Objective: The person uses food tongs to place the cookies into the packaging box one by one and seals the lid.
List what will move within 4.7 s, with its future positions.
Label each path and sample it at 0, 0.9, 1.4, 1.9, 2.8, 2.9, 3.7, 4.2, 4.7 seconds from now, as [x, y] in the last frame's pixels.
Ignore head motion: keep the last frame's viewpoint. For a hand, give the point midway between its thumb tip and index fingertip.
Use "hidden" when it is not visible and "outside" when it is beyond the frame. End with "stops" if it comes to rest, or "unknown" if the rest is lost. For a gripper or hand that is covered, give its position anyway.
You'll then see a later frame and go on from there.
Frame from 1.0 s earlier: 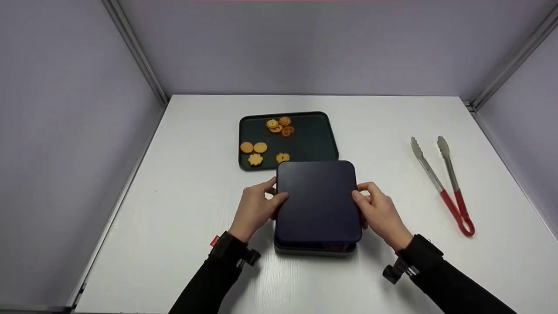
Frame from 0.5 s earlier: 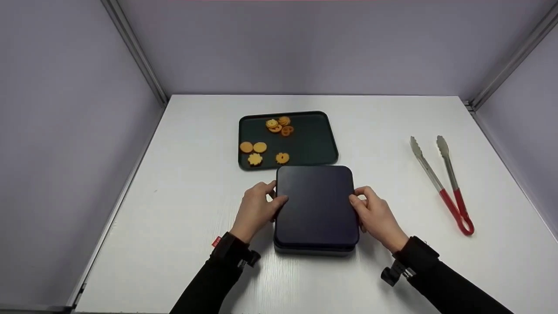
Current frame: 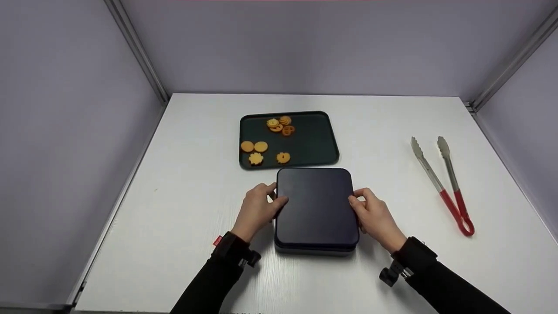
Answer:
right hand: [347, 198] [347, 206] [347, 206] [346, 200] [346, 196] [346, 196] [334, 194] [329, 197] unknown

